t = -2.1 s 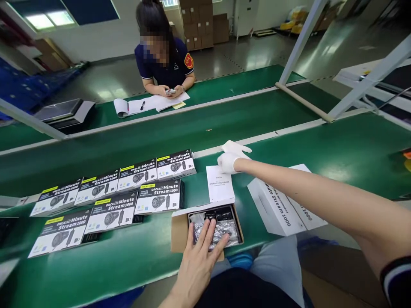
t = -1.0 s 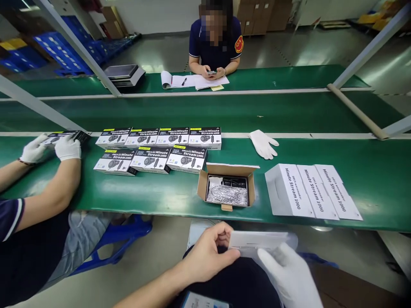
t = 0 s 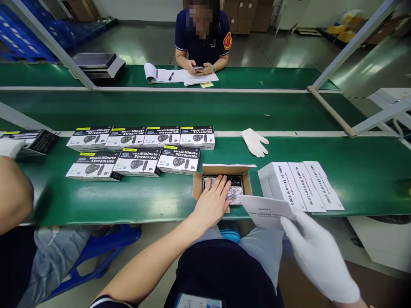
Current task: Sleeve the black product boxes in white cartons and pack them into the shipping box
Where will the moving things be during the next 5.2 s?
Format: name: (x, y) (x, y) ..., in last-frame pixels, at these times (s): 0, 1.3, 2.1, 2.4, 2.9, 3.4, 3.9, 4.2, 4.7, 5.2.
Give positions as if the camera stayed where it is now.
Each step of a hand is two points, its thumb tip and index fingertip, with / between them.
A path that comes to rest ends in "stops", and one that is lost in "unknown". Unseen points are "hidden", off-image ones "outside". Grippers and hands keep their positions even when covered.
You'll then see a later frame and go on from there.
white instruction leaflet: (266, 211) (223, 186) (227, 189) (227, 189) (227, 189) hidden hidden hidden hidden hidden
left hand: (230, 199)/(230, 181) (224, 212)/(226, 193) (196, 192)/(198, 181) (207, 192)/(199, 180) (213, 189)/(207, 177) (210, 216)/(217, 193) (209, 210)/(221, 200) stops
right hand: (283, 217)/(275, 207) (244, 176)/(238, 171) (245, 175)/(240, 164) (233, 183)/(233, 169) (232, 182)/(234, 172) (233, 209)/(229, 187) (230, 210)/(228, 190) (231, 205)/(227, 190) (234, 206)/(229, 191) (243, 206)/(238, 194)

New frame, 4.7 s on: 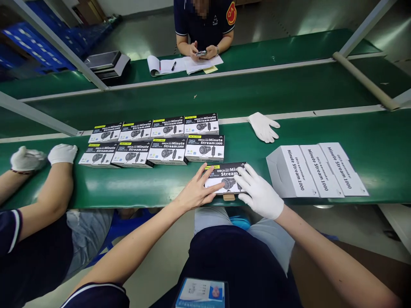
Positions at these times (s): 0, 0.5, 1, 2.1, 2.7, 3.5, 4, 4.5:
left hand: (214, 195)/(225, 186) (214, 197)/(224, 186) (220, 198)/(227, 183) (222, 197)/(229, 182) (223, 197)/(231, 181) (228, 199)/(236, 180) (227, 193)/(236, 180) (230, 194)/(236, 173)
right hand: (239, 193)/(233, 177) (249, 193)/(243, 181) (244, 201)/(236, 196) (231, 197)/(227, 195) (231, 196)/(227, 195) (234, 195)/(228, 194) (235, 191)/(233, 185) (257, 209)/(257, 197)

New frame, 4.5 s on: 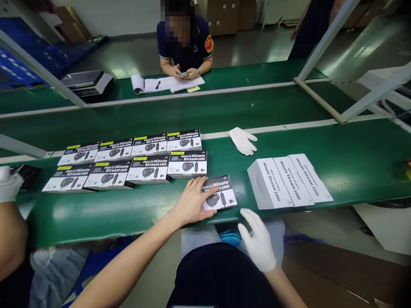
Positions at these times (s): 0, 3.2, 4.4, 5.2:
black and white product box: (215, 193) (217, 139) stops
white glove: (243, 140) (195, 215) hidden hidden
white printed carton: (268, 184) (268, 184) (268, 184) (247, 217)
left hand: (214, 211)/(218, 188) (192, 246)/(205, 225) (199, 218)/(209, 201) unknown
right hand: (241, 223)/(240, 211) (203, 231)/(203, 228) (163, 286)/(173, 289) (272, 228)/(285, 212)

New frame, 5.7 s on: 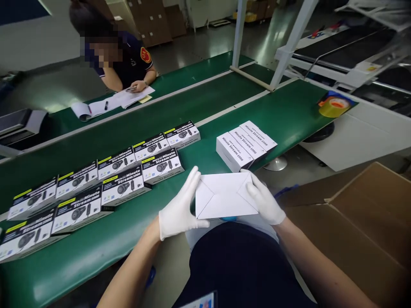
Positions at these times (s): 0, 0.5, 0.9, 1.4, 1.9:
white printed carton: (226, 195) (234, 197) (230, 199) (219, 167) (220, 162)
left hand: (211, 224)/(197, 170) (226, 217)/(201, 171) (205, 196)/(201, 176) unknown
right hand: (247, 183)/(242, 171) (257, 188)/(252, 175) (249, 195)/(254, 175) (223, 185)/(238, 168) (291, 137)/(286, 133)

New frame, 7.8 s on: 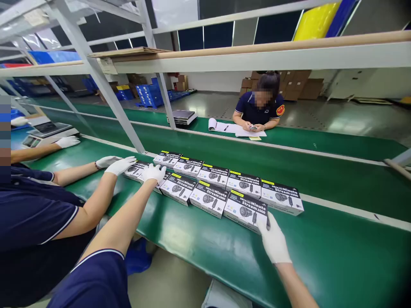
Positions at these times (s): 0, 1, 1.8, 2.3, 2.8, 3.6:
black and white product box: (246, 212) outside outside outside outside outside
black and white product box: (209, 199) (339, 302) outside (358, 307) (372, 278) (348, 264)
black and white product box: (178, 188) (254, 255) (266, 259) (262, 255) (280, 236) (260, 236)
black and white product box: (153, 179) (230, 228) (227, 226) (226, 224) (247, 214) (254, 248)
left hand: (166, 166)/(160, 168) (242, 273)/(257, 241) (246, 256)/(250, 219) (224, 234)/(212, 205) (245, 222)/(242, 194) (244, 248)/(271, 233)
right hand: (259, 217)/(262, 209) outside outside unknown

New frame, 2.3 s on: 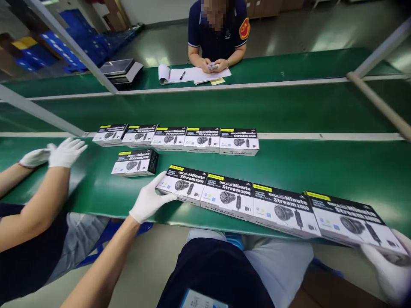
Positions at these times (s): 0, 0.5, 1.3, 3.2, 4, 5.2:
black and white product box: (350, 224) (363, 203) (371, 205) (371, 205) hidden hidden
black and white product box: (284, 210) (294, 190) (281, 184) (331, 221) outside outside
black and white product box: (227, 195) (233, 179) (220, 182) (264, 185) outside outside
black and white product box: (182, 184) (192, 171) (204, 197) (262, 193) outside outside
left hand: (177, 194)/(166, 171) (195, 178)/(193, 152) (198, 199)/(218, 181) (268, 227)/(250, 207) outside unknown

